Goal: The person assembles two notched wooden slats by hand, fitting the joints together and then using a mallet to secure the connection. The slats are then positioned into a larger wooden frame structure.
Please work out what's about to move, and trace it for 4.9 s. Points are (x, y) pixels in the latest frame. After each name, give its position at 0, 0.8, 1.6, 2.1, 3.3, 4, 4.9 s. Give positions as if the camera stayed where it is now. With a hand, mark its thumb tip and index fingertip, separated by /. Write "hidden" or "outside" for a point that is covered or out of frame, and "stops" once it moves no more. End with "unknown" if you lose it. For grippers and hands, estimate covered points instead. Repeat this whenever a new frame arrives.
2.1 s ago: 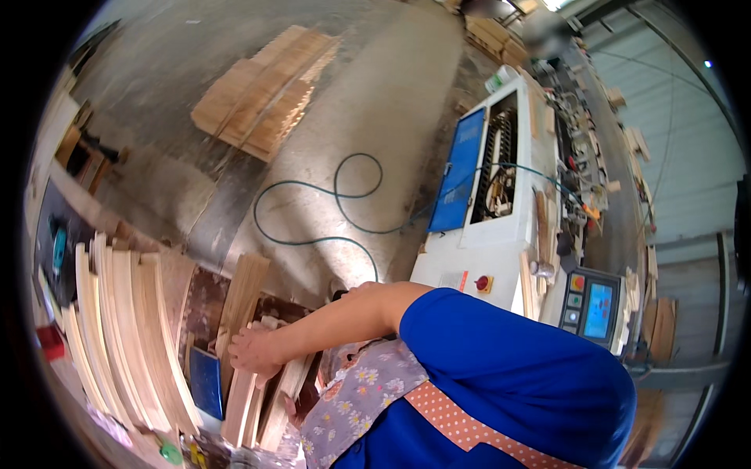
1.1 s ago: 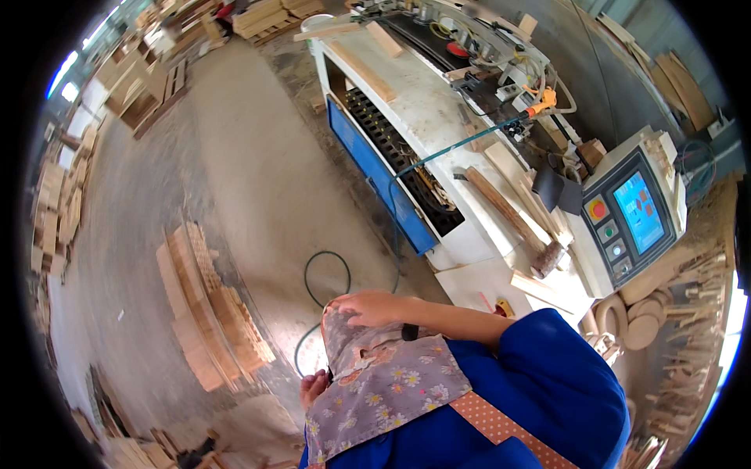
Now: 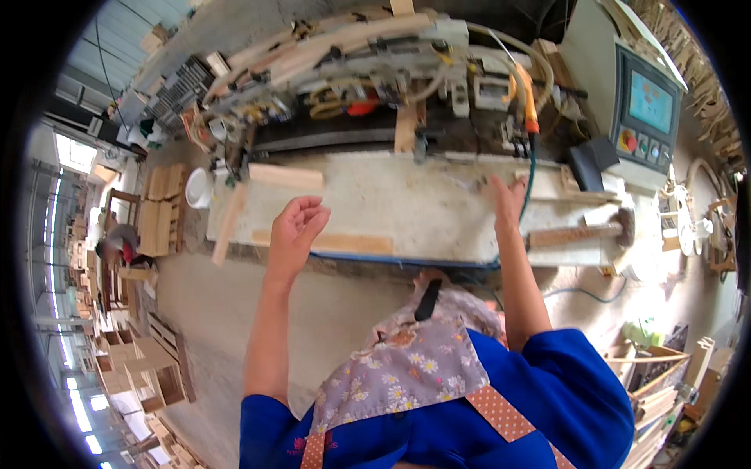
long dovetailed wooden slat: (402, 7) (415, 12) (305, 51) (325, 151) (297, 181) (292, 178) (287, 191)
short notched wooden slat: (407, 121) (407, 121) (407, 121) (407, 121) (400, 147) (387, 172) (373, 202)
left hand: (326, 217)/(320, 203) (416, 13)/(409, 8) (231, 50)/(240, 43) (323, 164)/(323, 159) (303, 169)/(322, 173) (297, 164)/(319, 169) (290, 174)/(326, 166)
right hand: (491, 176)/(520, 171) (510, 170)/(536, 174) (411, 94)/(426, 74) (340, 147)/(345, 135) (399, 189)/(412, 160) (374, 202)/(375, 192) (371, 211)/(400, 203)

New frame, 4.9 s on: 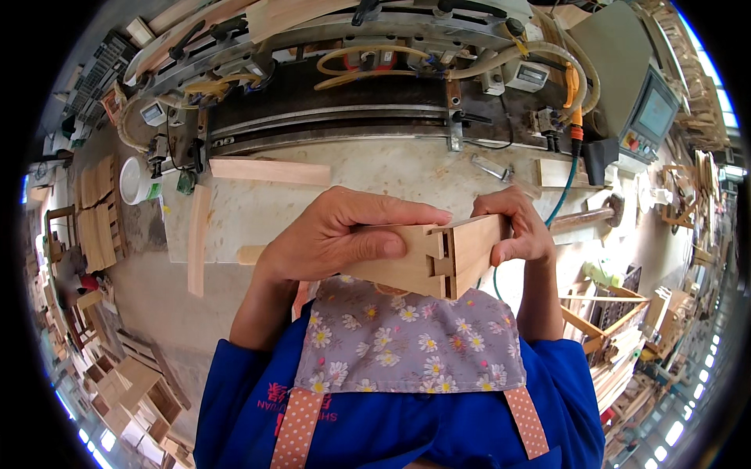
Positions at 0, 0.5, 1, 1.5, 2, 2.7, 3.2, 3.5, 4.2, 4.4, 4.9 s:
long dovetailed wooden slat: (370, 256) (374, 260) (367, 247) (366, 273) (374, 285) (366, 260) (370, 257) (368, 253) (370, 245) (371, 246) (375, 270)
short notched wooden slat: (475, 246) (471, 253) (465, 241) (464, 267) (460, 279) (451, 260) (454, 258) (454, 254) (456, 249) (456, 246) (460, 265)
left hand: (411, 253)/(435, 214) (409, 258)/(434, 221) (406, 237)/(429, 207) (401, 277)/(420, 246) (398, 290)/(429, 264) (397, 252)/(422, 222) (401, 249)/(427, 222) (404, 243)/(429, 218) (409, 231)/(432, 206) (409, 233)/(433, 205) (408, 269)/(438, 241)
right hand: (491, 269)/(485, 232) (491, 262)/(486, 240) (473, 254)/(471, 252) (476, 278)/(476, 253) (476, 289)/(477, 254) (462, 273)/(462, 262) (458, 271)/(469, 256) (458, 269)/(466, 258) (468, 262)/(452, 259) (463, 261)/(451, 259) (466, 277)/(469, 257)

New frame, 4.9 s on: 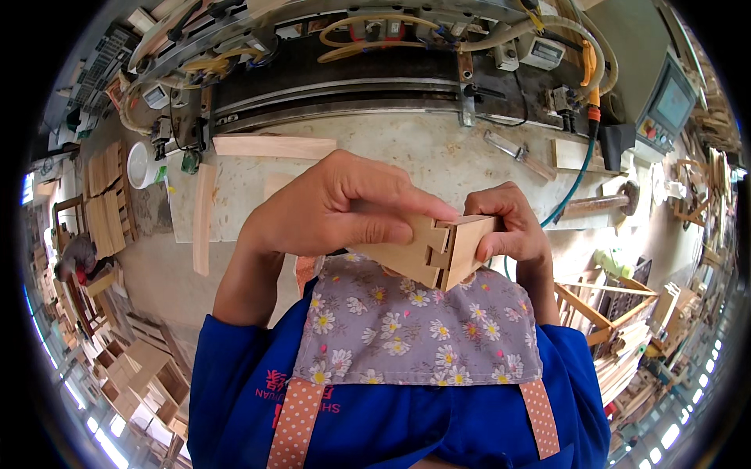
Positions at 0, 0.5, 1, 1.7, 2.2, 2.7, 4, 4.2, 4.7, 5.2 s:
long dovetailed wooden slat: (375, 246) (379, 239) (384, 216) (397, 100) (443, 180) (440, 175) (410, 160) (401, 160) (397, 173) (400, 182)
short notched wooden slat: (469, 244) (465, 241) (454, 226) (433, 157) (458, 178) (455, 174) (451, 186) (453, 185) (481, 198) (487, 195)
left hand: (411, 246)/(445, 216) (414, 234)/(441, 207) (422, 203)/(449, 185) (384, 61)/(426, 52) (353, 140)/(355, 136) (398, 161)/(394, 140) (437, 220)/(450, 129) (433, 224)/(454, 132) (427, 253)/(438, 129) (429, 240)/(447, 140)
right hand: (475, 257)/(479, 236) (472, 253)/(474, 237) (457, 236)/(451, 228) (427, 134)/(427, 110) (427, 177)/(434, 156) (456, 175)/(459, 168) (437, 231)/(452, 170) (442, 224)/(457, 163) (474, 245)/(486, 173) (477, 246)/(486, 169)

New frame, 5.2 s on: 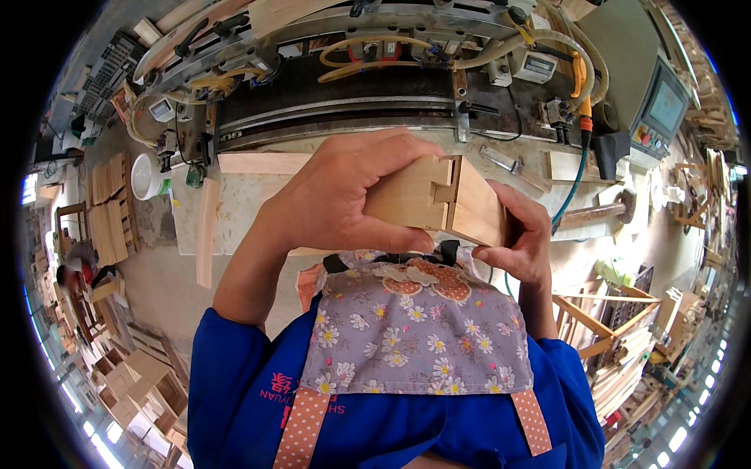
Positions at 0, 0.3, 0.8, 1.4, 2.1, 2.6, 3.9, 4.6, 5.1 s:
long dovetailed wooden slat: (393, 197) (394, 204) (393, 247) (372, 230) (352, 193) (355, 199) (384, 152) (382, 154) (390, 149)
short notched wooden slat: (479, 208) (477, 212) (473, 242) (446, 242) (461, 225) (461, 228) (441, 247) (453, 243) (454, 239)
left hand: (421, 251)/(437, 156) (421, 257)/(435, 166) (413, 285)/(449, 203) (396, 264)/(442, 205) (409, 236)/(449, 184) (415, 245)/(450, 188) (396, 161)/(415, 144) (388, 153)/(407, 135) (399, 151)/(416, 134)
right hand: (470, 257)/(477, 183) (468, 261)/(473, 186) (460, 260)/(465, 199) (435, 252)/(437, 200) (461, 220)/(433, 165) (457, 215)/(435, 179) (417, 265)/(426, 224) (422, 255)/(454, 209) (439, 250)/(466, 219)

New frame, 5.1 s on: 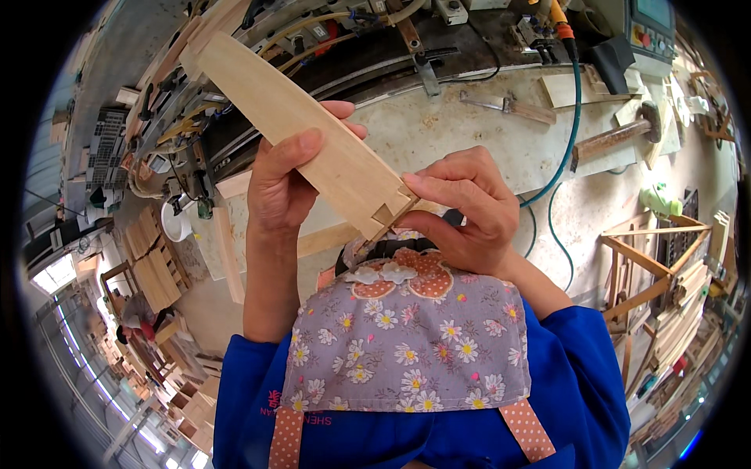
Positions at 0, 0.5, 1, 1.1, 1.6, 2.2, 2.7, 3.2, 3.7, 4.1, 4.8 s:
long dovetailed wooden slat: (307, 135) (313, 125) (319, 118) (316, 119) (332, 111) (334, 111) (328, 103) (334, 99) (331, 103) (344, 113) (370, 115)
short notched wooden slat: (408, 208) (408, 205) (427, 185) (424, 189) (432, 201) (441, 204) (418, 201) (420, 199) (419, 206) (464, 198) (454, 219)
mallet with wooden handle: (621, 135) (621, 135) (620, 137) (619, 137) (699, 174) (619, 159) (579, 178) (652, 186) (586, 181) (482, 88) (474, 104)
left hand: (308, 135)/(340, 107) (318, 124)/(350, 100) (315, 121)/(343, 96) (317, 122)/(348, 98) (342, 115)/(371, 93) (356, 111)/(381, 91) (364, 113)/(388, 89) (367, 111)/(388, 88) (372, 115)/(394, 94) (372, 124)/(392, 103) (423, 185)/(437, 146)
right hand: (401, 224)/(409, 181) (414, 213)/(417, 171) (602, 131)/(609, 147) (606, 128)/(604, 138) (641, 227)/(636, 191) (595, 285)/(620, 240) (602, 273)/(626, 233) (613, 300)/(637, 250) (594, 284)/(615, 251) (460, 231)/(475, 169) (430, 213)/(458, 166)

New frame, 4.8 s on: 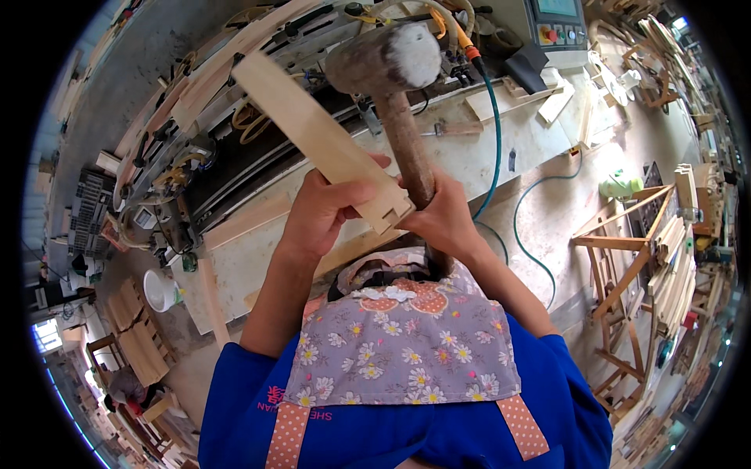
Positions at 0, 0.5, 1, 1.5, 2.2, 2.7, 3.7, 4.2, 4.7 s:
long dovetailed wooden slat: (323, 141) (303, 156) (357, 131) (545, 221) (639, 336) (662, 336) (692, 339) stops
short notched wooden slat: (401, 213) (378, 215) (403, 211) (526, 285) (614, 365) (641, 360) (678, 360) (680, 360) (683, 355)
mallet with wooden handle: (399, 123) (361, 138) (416, 114) (569, 239) (624, 363) (628, 386) (634, 396) (650, 382) (650, 382)
left hand: (368, 183)/(377, 159) (334, 195)/(353, 177) (368, 188)/(389, 180) (531, 250)/(531, 268) (630, 353)/(619, 360) (650, 356)/(644, 360) (681, 355)/(678, 357) (685, 356)/(681, 357) (687, 352)/(684, 352)
right hand: (381, 214)/(397, 174) (364, 230)/(371, 182) (403, 230)/(429, 188) (516, 290)/(537, 283) (608, 367)/(607, 368) (627, 377)/(624, 379) (634, 397)/(634, 399) (647, 380)/(652, 380) (653, 355)/(657, 351)

